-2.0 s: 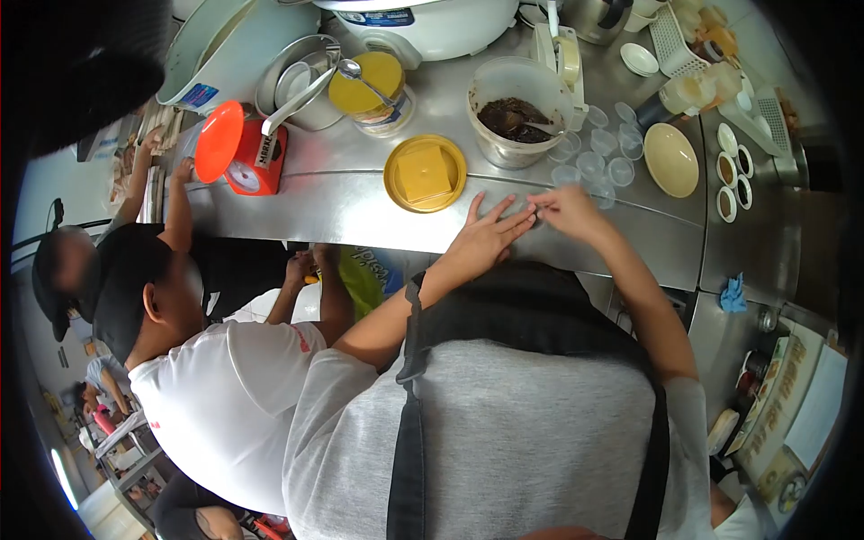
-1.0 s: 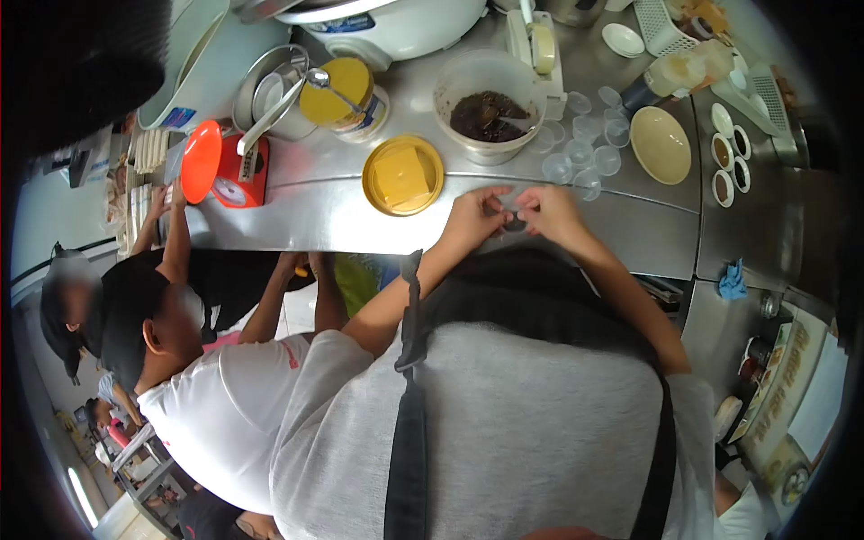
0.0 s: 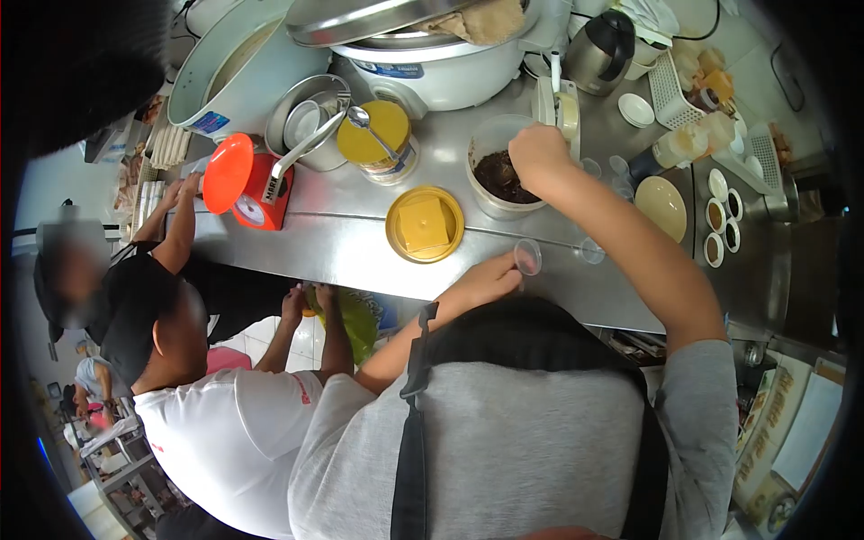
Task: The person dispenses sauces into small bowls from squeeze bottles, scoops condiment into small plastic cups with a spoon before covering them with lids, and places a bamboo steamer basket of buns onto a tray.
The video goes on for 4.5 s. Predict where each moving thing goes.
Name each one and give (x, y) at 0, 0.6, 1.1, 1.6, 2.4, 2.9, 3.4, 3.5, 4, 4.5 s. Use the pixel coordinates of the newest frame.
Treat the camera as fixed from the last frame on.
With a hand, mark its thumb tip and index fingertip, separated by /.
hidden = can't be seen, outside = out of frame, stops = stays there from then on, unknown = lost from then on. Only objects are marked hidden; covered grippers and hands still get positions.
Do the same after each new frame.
metal spoon: (522, 165) (511, 142) (515, 171) (549, 160) (541, 165) (552, 184) (524, 173) stops
small clear lidded plastic cup: (528, 258) (442, 199) (454, 200) (434, 178) (503, 165) (511, 172) (502, 242) (511, 250) (551, 259) (552, 261)
left hand: (519, 275)/(530, 266) (422, 182)/(426, 173) (433, 187)/(426, 174) (398, 163)/(403, 156) (471, 132)/(474, 126) (471, 142)/(482, 132) (470, 216)/(480, 207) (482, 225)/(492, 216) (515, 280)/(545, 255) (512, 293)/(549, 263)
right hand: (527, 178)/(535, 162) (526, 140)/(529, 139) (525, 169)/(520, 169) (591, 154)/(574, 153) (591, 198)/(578, 182) (613, 212)/(602, 199) (540, 205)/(546, 186) (538, 252)/(543, 211) (550, 273)/(558, 237) (553, 274)/(551, 251)

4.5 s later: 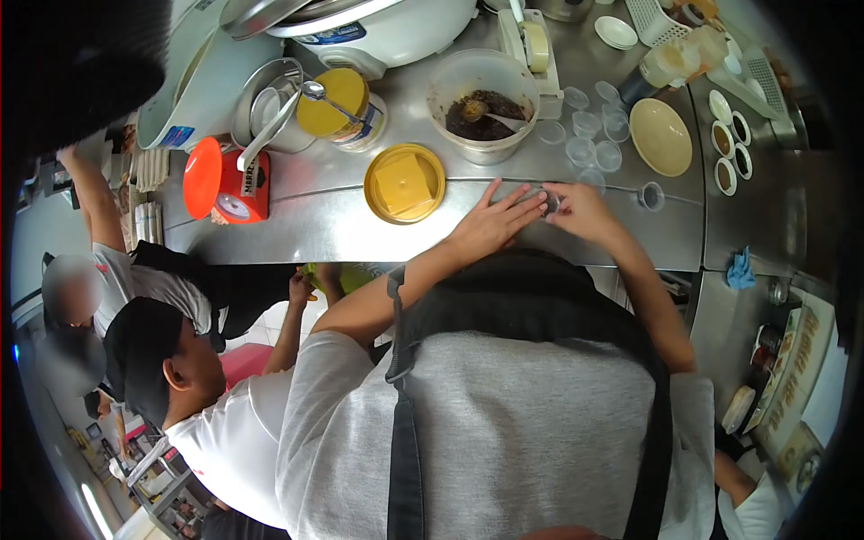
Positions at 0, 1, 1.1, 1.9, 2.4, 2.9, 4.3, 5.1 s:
metal spoon: (497, 116) (497, 116) (497, 116) (477, 83) (498, 99) (501, 109) (521, 93) (515, 92)
small clear lidded plastic cup: (548, 202) (656, 196) stops
small clear lidded plastic cup: (590, 181) (593, 177) (593, 194) (504, 226) (409, 155) (391, 150) (469, 98) (478, 137)
left hand: (510, 243)/(544, 205) (597, 186)/(585, 169) (588, 191)/(580, 174) (499, 213)/(505, 205) (392, 147)/(366, 109) (368, 142)/(350, 115) (436, 71)/(421, 33) (452, 119)/(442, 75)
right hand: (551, 216)/(546, 191) (671, 195)/(673, 181) (671, 178)/(675, 164) (485, 69)/(490, 62) (504, 92)/(506, 96) (520, 81)/(514, 93) (627, 133)/(587, 97) (526, 94)/(522, 73)

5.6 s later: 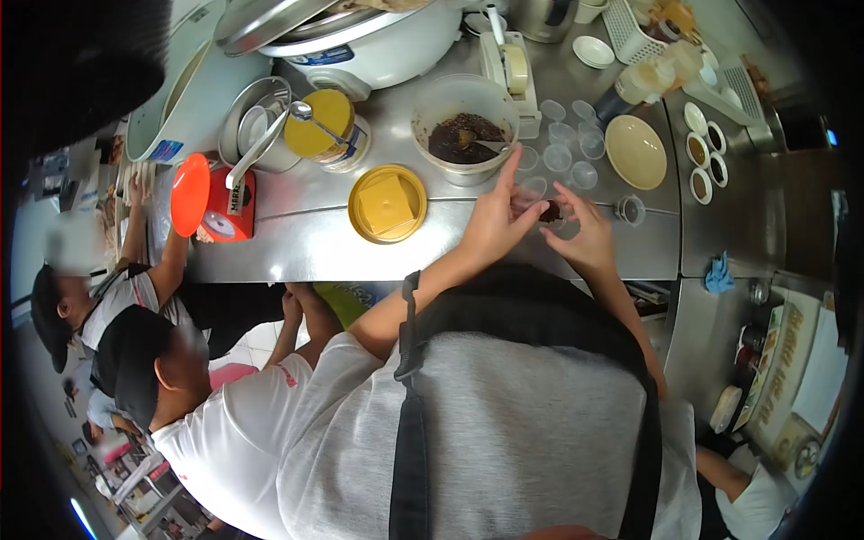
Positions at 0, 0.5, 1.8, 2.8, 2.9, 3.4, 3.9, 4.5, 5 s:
metal spoon: (485, 143) (485, 143) (485, 143) (467, 137) (463, 135) (459, 115) (467, 126) (509, 115) (511, 114)
small clear lidded plastic cup: (549, 212) (563, 231) (636, 210) hidden hidden (632, 213) stops
small clear lidded plastic cup: (556, 159) (556, 159) (556, 181) (568, 287) (562, 280) (458, 205) (421, 216) (437, 173) (423, 151)
left hand: (539, 208)/(528, 160) (519, 258)/(556, 232) (521, 196)/(540, 174) (524, 303)/(553, 295) (518, 309)/(548, 298) (403, 192)/(423, 200) (393, 219)/(400, 212) (402, 206)/(425, 193) (380, 175)/(399, 172)
right hand: (547, 233)/(558, 183) (557, 241)/(561, 207) (643, 215)/(645, 187) (479, 146)/(488, 133) (482, 144)/(488, 129) (460, 104)/(462, 101) (471, 104)/(468, 111) (554, 98)/(535, 101) (561, 107)/(542, 108)

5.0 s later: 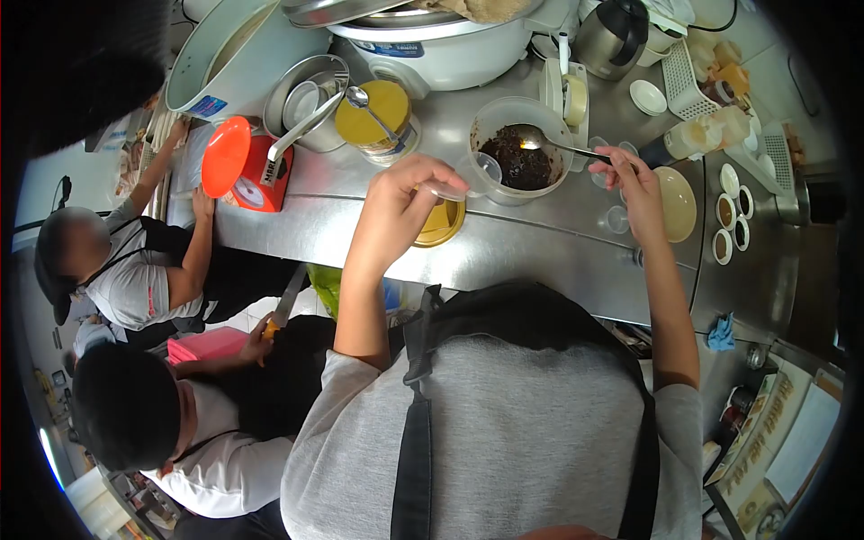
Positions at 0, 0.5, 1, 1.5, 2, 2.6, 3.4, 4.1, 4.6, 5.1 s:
metal spoon: (564, 147) (594, 133) (564, 158) (567, 167) (535, 157) (520, 167) (520, 167) hidden hidden hidden
small clear lidded plastic cup: (483, 170) (501, 157) (520, 156) (525, 152) (543, 231) (570, 256) (574, 263) (576, 259) (688, 287) (662, 266)
small clear lidded plastic cup: (617, 219) (617, 219) (617, 219) (617, 219) (617, 219) (617, 219) (617, 219) (617, 219) (617, 219) (628, 232)
left hand: (437, 185)/(456, 185) (462, 162)/(482, 161) (477, 161)/(499, 157) (480, 166)/(502, 163) (499, 237)/(516, 239) (557, 249)/(562, 233) (573, 258)/(578, 233) (571, 259)/(581, 233) (615, 238)/(621, 212) (633, 250)/(636, 223)
right hand: (616, 153)/(597, 150) (659, 132)/(635, 128) (617, 182)/(605, 168) (636, 202)/(625, 187) (565, 168)/(562, 150) (569, 274)/(579, 232) (567, 274)/(577, 244) (578, 262)/(576, 251) (696, 294)/(699, 281) (676, 273)/(678, 258)

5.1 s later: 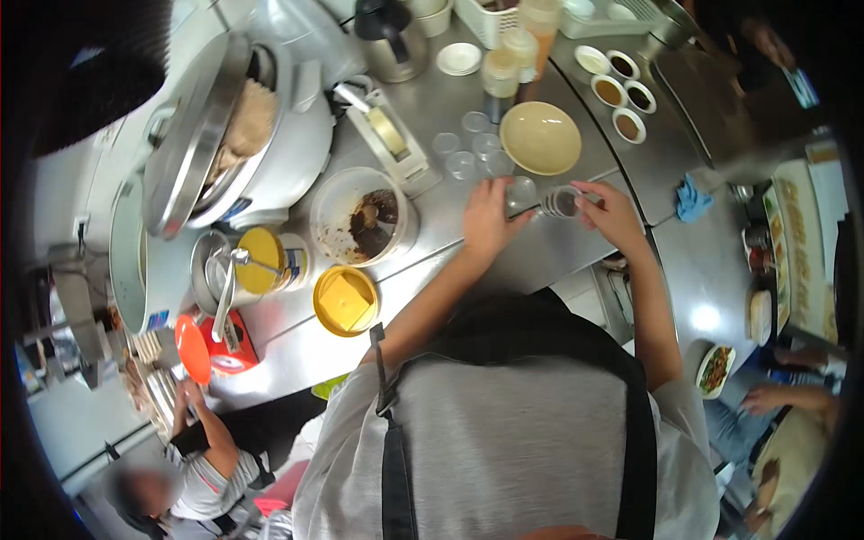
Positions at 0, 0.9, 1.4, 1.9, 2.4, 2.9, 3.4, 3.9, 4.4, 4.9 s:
small clear lidded plastic cup: (520, 194) (449, 266) (462, 252) (505, 238) (552, 241) (548, 232) (575, 252) (519, 203) (445, 284) (359, 296)
squeeze bottle of dark red sauce: (521, 65) (519, 56) (577, 64) (767, 311) (758, 331) (725, 353) (699, 363) (684, 368) (716, 213) (566, 70)
left hand: (529, 211)/(512, 187) (459, 284)/(432, 240) (482, 271)/(460, 221) (538, 267)/(533, 208) (573, 262)/(600, 206) (566, 252)/(597, 199) (591, 273)/(631, 232) (560, 240)/(569, 171) (471, 292)/(461, 239) (363, 312)/(296, 272)
right hand: (581, 200)/(575, 184) (514, 80)/(521, 30) (567, 81)/(605, 45) (771, 295)/(790, 305) (773, 317)/(774, 348) (745, 341)/(741, 361) (722, 369)/(714, 360) (710, 367)/(699, 367) (713, 208)/(737, 205) (553, 75)/(591, 53)

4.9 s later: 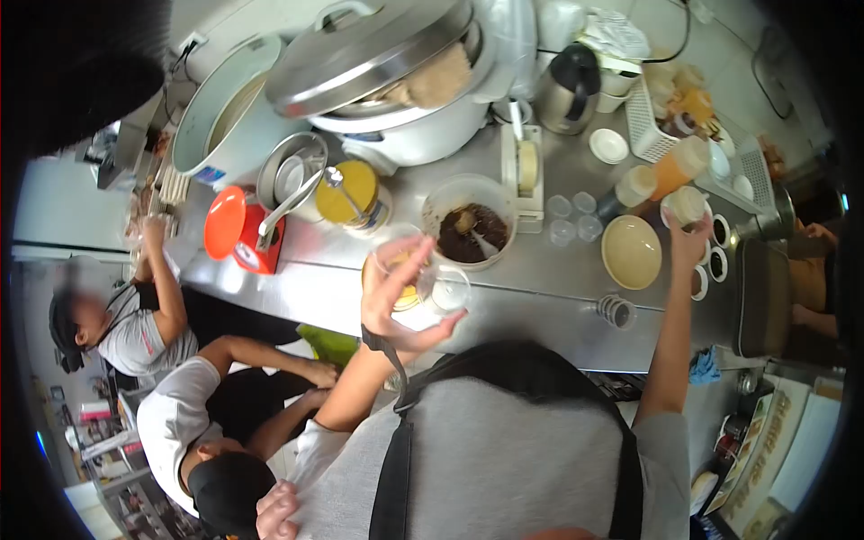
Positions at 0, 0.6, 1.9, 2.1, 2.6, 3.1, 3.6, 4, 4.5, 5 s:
metal spoon: (479, 238) (445, 223) (443, 227) (455, 225) (496, 218) (479, 210) (443, 260) (471, 205) (440, 213) (486, 191)
small clear lidded plastic cup: (447, 289) (353, 200) (380, 205) (366, 216) (397, 210) (461, 206) (470, 218) (444, 218) (378, 225) (396, 211)
left hand: (454, 308)/(430, 241) (362, 228)/(319, 196) (387, 247)/(349, 212) (377, 247)/(351, 210) (387, 239)/(374, 190) (440, 223)/(433, 178) (443, 235)/(439, 184) (412, 240)/(406, 192) (354, 255)/(341, 212) (368, 238)/(361, 190)
right hand: (673, 212)/(709, 213) (481, 234)/(486, 225) (485, 215)/(483, 220) (510, 213)/(503, 217) (560, 213)/(546, 212) (553, 190)/(540, 185) (541, 275)/(529, 250) (578, 211)/(569, 201) (460, 205)/(464, 206) (552, 181)/(539, 186)

